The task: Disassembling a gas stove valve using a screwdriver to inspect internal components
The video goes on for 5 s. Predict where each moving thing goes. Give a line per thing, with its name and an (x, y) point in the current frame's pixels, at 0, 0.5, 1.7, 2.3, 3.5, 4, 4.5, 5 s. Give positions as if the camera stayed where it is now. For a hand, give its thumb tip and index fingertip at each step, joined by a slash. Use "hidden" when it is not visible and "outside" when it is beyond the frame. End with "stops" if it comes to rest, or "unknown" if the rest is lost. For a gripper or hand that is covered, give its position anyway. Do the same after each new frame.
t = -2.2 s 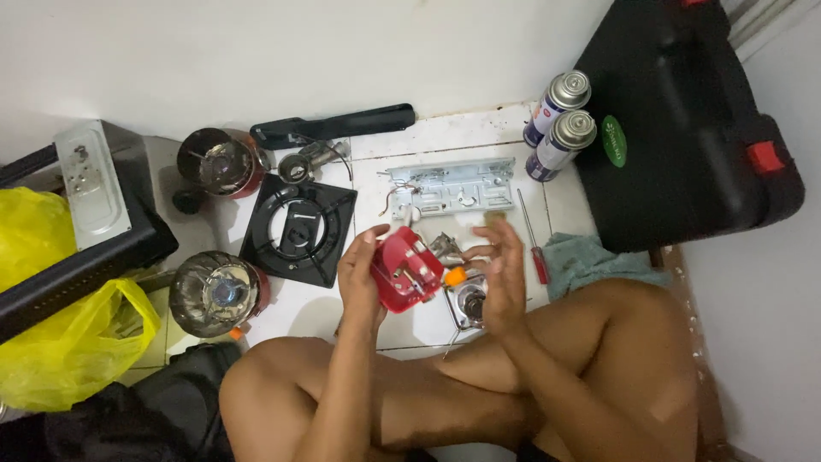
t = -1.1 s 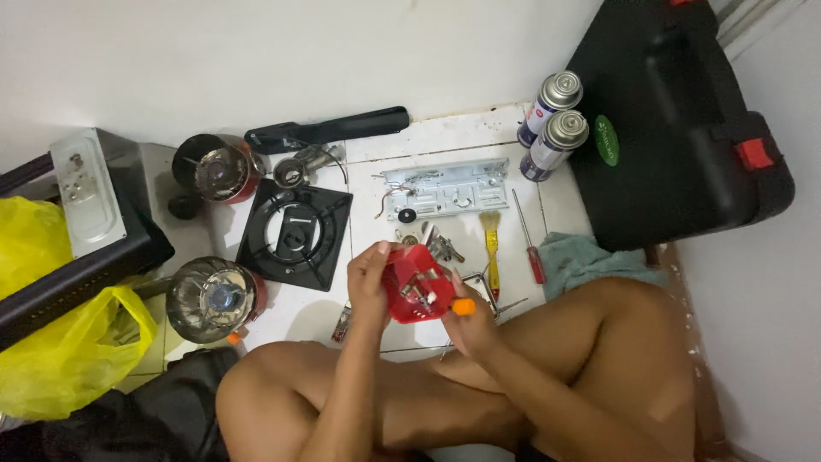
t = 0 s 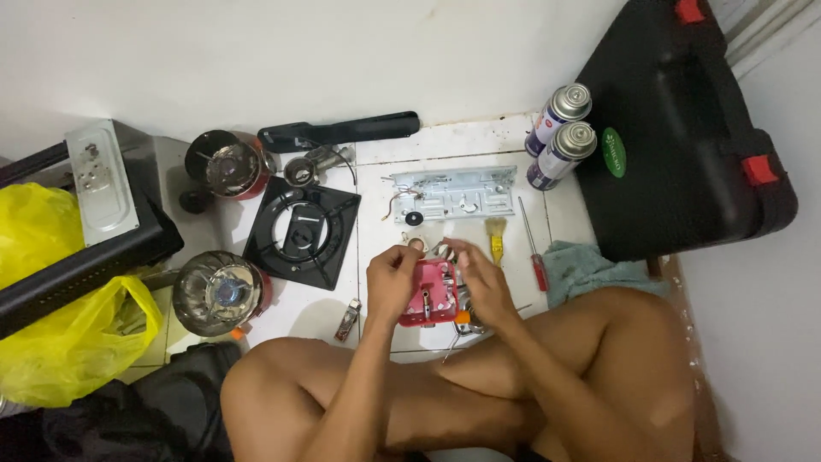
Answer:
red stove housing with orange knob: (428, 291) (430, 292) (432, 256) (412, 244) (322, 225) (359, 223) (395, 228) (401, 229)
left hand: (417, 249)/(423, 261) (419, 251)/(422, 259) (412, 237)/(416, 240) (392, 225)/(398, 223) (273, 238)/(296, 215) (311, 228)/(336, 210) (350, 223)/(376, 212) (358, 214)/(385, 216)
right hand: (462, 251)/(447, 240) (449, 266)/(436, 252) (500, 232)/(467, 247) (468, 258)/(462, 258) (550, 215)/(558, 205) (488, 314)/(485, 287) (485, 323)/(480, 291) (478, 319)/(474, 294)

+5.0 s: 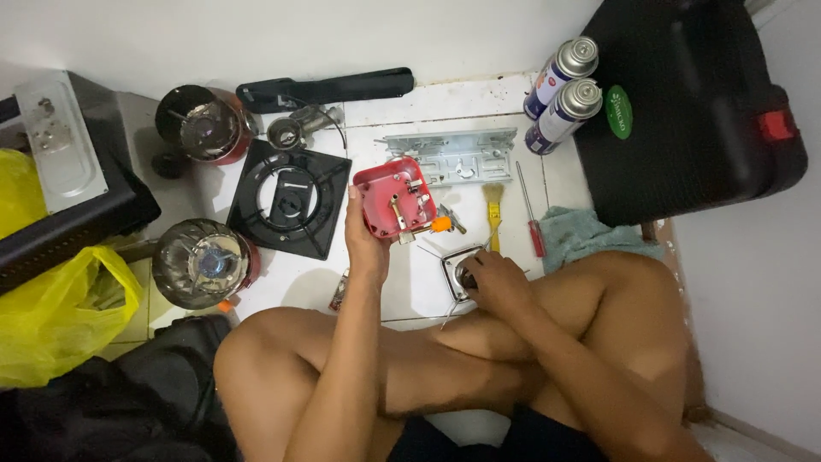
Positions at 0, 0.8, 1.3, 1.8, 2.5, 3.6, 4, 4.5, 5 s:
dark round burner cap: (468, 277) (485, 266) (493, 244) (522, 246) stops
right hand: (470, 290)/(465, 266) (477, 282)/(471, 255) (506, 235)/(478, 228) (515, 258)/(522, 234) (509, 243)/(516, 235) (474, 311)/(472, 294) (483, 304)/(469, 273) (485, 287)/(472, 268) (478, 301)/(468, 271)

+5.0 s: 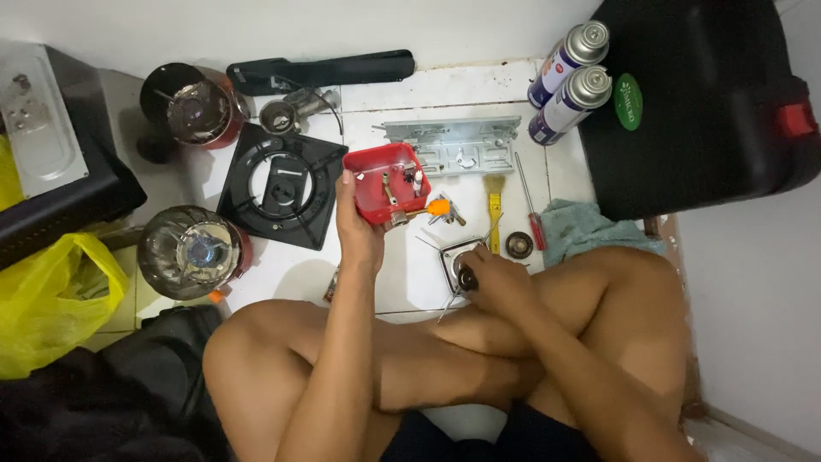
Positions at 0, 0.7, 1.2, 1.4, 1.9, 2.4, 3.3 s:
red stove housing with orange knob: (385, 182) (367, 179) (357, 177) (361, 176) (361, 177) (361, 174) (368, 181)
round silver burner base disc: (466, 275) (398, 276) stops
left hand: (340, 173)/(360, 173) (318, 170)/(341, 168) (306, 175)/(337, 168) (311, 168)/(338, 170) (312, 169)/(333, 174) (314, 168)/(332, 168) (320, 171)/(342, 174)
right hand: (473, 295)/(463, 265) (408, 292)/(410, 277) (486, 268)/(487, 270) (482, 265)/(483, 268) (474, 273)/(476, 271) (401, 278)/(404, 278) (474, 252)/(482, 265)

